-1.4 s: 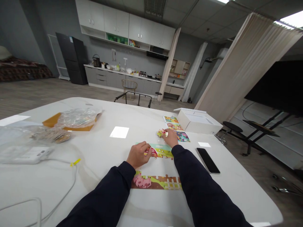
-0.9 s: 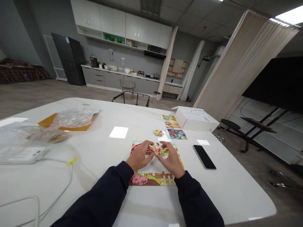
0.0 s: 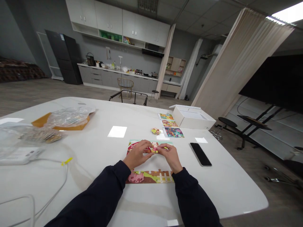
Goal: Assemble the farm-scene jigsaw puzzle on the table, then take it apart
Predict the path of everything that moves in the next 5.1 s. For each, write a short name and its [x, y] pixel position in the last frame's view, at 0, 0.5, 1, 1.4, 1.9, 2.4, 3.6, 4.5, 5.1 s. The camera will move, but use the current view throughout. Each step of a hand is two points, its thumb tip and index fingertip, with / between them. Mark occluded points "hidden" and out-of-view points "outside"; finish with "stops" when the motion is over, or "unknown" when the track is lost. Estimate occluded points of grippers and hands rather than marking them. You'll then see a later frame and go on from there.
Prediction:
yellow-green and pink puzzle piece: [154, 150] [156, 158] [157, 158] [158, 158] [158, 158] [158, 158] [158, 158] hidden hidden
mostly lime-green puzzle piece: [155, 131] [155, 131] [155, 131] [155, 131] [155, 130] [154, 130] [158, 150] [166, 154] [166, 155]
left hand: [154, 153]/[154, 148] [156, 161]/[159, 159] [157, 161]/[160, 160] [146, 150]/[148, 150] [141, 145]/[143, 146] [142, 146]/[144, 146] [160, 154]/[161, 151] [166, 160]/[167, 159] [166, 161]/[168, 161]
right hand: [157, 147]/[158, 147] [163, 153]/[163, 148] [162, 152]/[163, 149] [162, 149]/[161, 143] [157, 133]/[156, 128] [155, 133]/[155, 128] [167, 148]/[166, 143] [170, 153]/[168, 147] [170, 153]/[168, 147]

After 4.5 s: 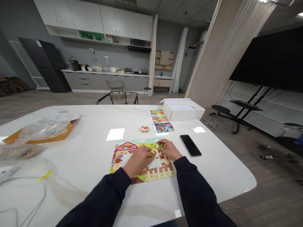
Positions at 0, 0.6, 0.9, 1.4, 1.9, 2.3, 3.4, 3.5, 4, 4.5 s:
mostly lime-green puzzle piece: [153, 151] [153, 152] [154, 153] [153, 152] [153, 153] [153, 152] [155, 161] stops
left hand: [154, 157]/[156, 156] [154, 158]/[157, 158] [153, 158]/[156, 159] [152, 158]/[157, 158] [153, 158]/[156, 158] [153, 158]/[156, 158] [155, 167]/[160, 165] [155, 167]/[160, 166] [156, 166]/[159, 166] [154, 165]/[158, 159]

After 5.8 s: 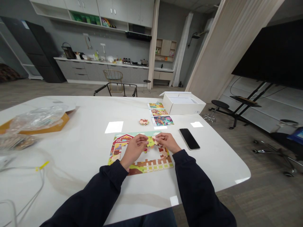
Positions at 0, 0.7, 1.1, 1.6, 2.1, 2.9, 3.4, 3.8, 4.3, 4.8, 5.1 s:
mostly lime-green puzzle piece: [151, 142] [150, 147] [145, 154] [145, 155] [145, 155] [144, 153] [145, 154] [145, 155] [145, 154] [144, 155] [144, 155]
left hand: [149, 142]/[148, 139] [150, 152]/[150, 149] [145, 161]/[146, 159] [144, 160]/[145, 160] [144, 160]/[146, 160] [143, 163]/[145, 161] [143, 164]/[145, 162] [144, 163]/[144, 161] [145, 162]/[144, 161] [131, 150]/[134, 150] [122, 144]/[124, 144]
right hand: [155, 139]/[155, 140] [156, 137]/[156, 138] [155, 139]/[156, 139] [155, 139]/[156, 139] [155, 139]/[156, 139] [148, 157]/[147, 151] [148, 156]/[147, 154] [148, 157]/[146, 153] [147, 157]/[145, 153] [147, 142]/[145, 137] [144, 125]/[144, 118]

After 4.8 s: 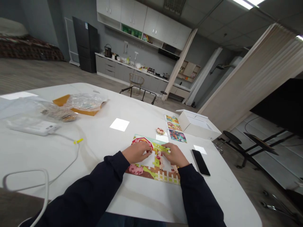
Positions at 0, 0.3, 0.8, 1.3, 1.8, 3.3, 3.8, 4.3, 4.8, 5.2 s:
cream and brown cow-face puzzle piece: [160, 131] [161, 131] [165, 131] [169, 160] [166, 164] [162, 159] stops
left hand: [151, 153]/[153, 154] [144, 145]/[145, 146] [145, 146]/[148, 146] [149, 150]/[151, 150] [151, 154]/[152, 154] [163, 172]/[166, 161] [163, 171]/[165, 164] [159, 154]/[157, 155] [155, 151]/[154, 152] [156, 151]/[155, 152]
right hand: [163, 151]/[161, 146] [161, 134]/[162, 127] [165, 135]/[165, 129] [174, 165]/[172, 159] [172, 169]/[170, 163] [169, 162]/[167, 156] [171, 161]/[168, 155] [163, 140]/[163, 131] [159, 135]/[159, 130] [160, 135]/[159, 130]

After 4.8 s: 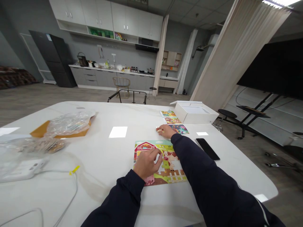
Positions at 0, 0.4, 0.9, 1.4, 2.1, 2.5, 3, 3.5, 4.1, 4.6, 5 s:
cream puzzle piece with brown cow spots: [160, 130] [159, 130] [160, 129] [159, 129] [181, 164] [179, 164] [177, 165] [177, 165] [175, 163] stops
red and white puzzle piece: hidden hidden hidden hidden [162, 130] [162, 130] [162, 130] [162, 130] [162, 130] [160, 130] [155, 149]
left hand: [161, 155]/[160, 157] [162, 155]/[161, 156] [163, 156]/[162, 158] [163, 156]/[162, 158] [173, 176]/[177, 169] [172, 180]/[180, 169] [172, 180]/[180, 171] [173, 181]/[179, 173] [169, 164]/[169, 165] [152, 150]/[153, 152] [149, 146]/[150, 147]
right hand: [160, 134]/[158, 129] [161, 134]/[159, 129] [161, 133]/[160, 126] [160, 133]/[159, 127] [183, 170]/[181, 162] [179, 171]/[178, 164] [182, 166]/[179, 162] [182, 166]/[179, 163] [176, 151]/[174, 142] [161, 134]/[159, 128] [160, 147]/[159, 139]

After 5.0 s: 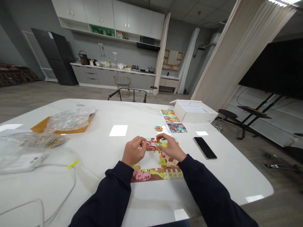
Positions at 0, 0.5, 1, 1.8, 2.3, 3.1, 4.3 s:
red and white puzzle piece: [151, 145] [154, 154] [155, 154] [155, 155] [156, 154] [152, 155] [152, 155]
teal and orange puzzle piece: [159, 129] [159, 129] [159, 129] [159, 129] [159, 129] [159, 128] [156, 150]
left hand: [145, 142]/[147, 144] [153, 157]/[154, 154] [152, 157]/[156, 155] [151, 157]/[157, 155] [151, 157]/[157, 156] [151, 147]/[151, 151] [149, 145]/[150, 146]
right hand: [157, 144]/[157, 136] [157, 156]/[156, 148] [158, 158]/[156, 149] [159, 158]/[156, 150] [159, 157]/[155, 150] [159, 131]/[158, 125] [158, 150]/[158, 143]

